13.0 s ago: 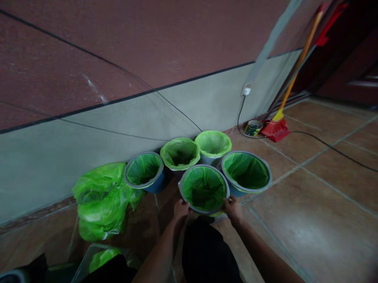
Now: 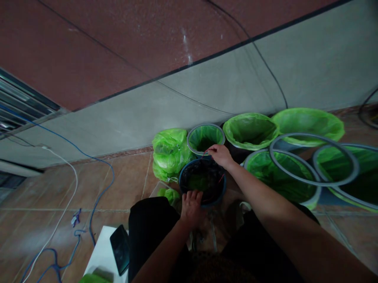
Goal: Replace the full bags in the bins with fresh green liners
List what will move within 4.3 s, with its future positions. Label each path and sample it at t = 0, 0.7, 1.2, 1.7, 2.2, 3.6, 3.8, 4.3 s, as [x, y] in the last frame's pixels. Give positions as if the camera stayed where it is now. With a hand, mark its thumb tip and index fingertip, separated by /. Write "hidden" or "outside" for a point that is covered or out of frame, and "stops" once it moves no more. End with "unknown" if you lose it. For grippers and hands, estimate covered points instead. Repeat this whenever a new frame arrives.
left hand: [204, 210]/[203, 193] [194, 202]/[196, 202] [186, 184]/[188, 185] [186, 165]/[187, 166] [187, 164]/[189, 161] [192, 164]/[196, 167] [195, 167]/[200, 168] [200, 170]/[204, 175]
right hand: [209, 151]/[207, 152] [209, 151]/[207, 152] [206, 149]/[204, 152] [198, 151]/[198, 151] [188, 165]/[190, 169] [197, 170]/[202, 175] [197, 172]/[202, 175] [192, 155]/[193, 162]

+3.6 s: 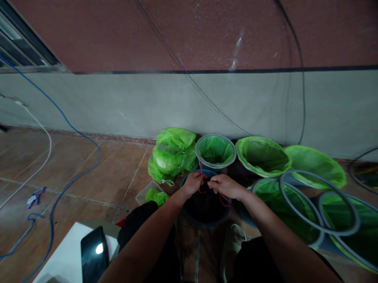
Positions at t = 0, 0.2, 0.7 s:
left hand: [204, 176]/[207, 180] [207, 179]/[211, 182] [211, 184]/[214, 191]
right hand: [209, 184]/[213, 191] [209, 186]/[214, 191] [212, 167]/[208, 174]

